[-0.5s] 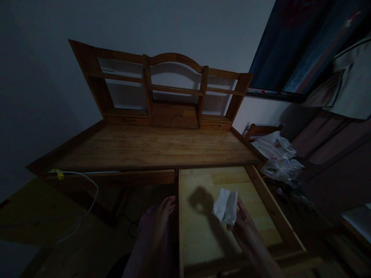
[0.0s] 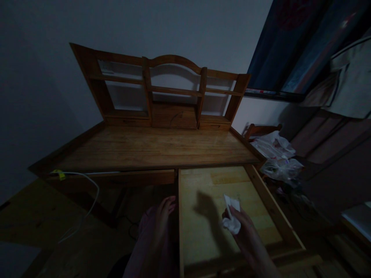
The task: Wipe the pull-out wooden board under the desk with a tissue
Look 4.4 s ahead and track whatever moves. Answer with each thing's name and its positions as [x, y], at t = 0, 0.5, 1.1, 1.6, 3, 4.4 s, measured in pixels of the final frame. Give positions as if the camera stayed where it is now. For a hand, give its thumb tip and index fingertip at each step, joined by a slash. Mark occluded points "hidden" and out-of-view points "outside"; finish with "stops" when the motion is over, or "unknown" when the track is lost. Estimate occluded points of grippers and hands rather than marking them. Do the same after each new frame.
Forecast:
white tissue: [231, 215] [216, 206] [223, 209] [222, 214] [216, 217] [258, 212]
right hand: [232, 207]/[228, 208] [226, 213]/[227, 210] [228, 213]/[228, 208] [226, 216]/[225, 212] [223, 217]/[216, 215] [263, 226]/[253, 213]

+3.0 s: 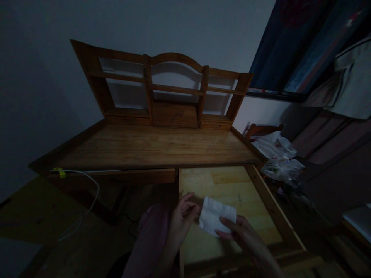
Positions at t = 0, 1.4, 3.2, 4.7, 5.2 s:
white tissue: [217, 217] [259, 212] [238, 209] [246, 202] [243, 207]
left hand: [198, 206]/[194, 195] [174, 196]/[175, 194] stops
right hand: [224, 218]/[217, 215] [263, 226]/[254, 213] [236, 220]/[231, 210] [252, 219]/[242, 204] unknown

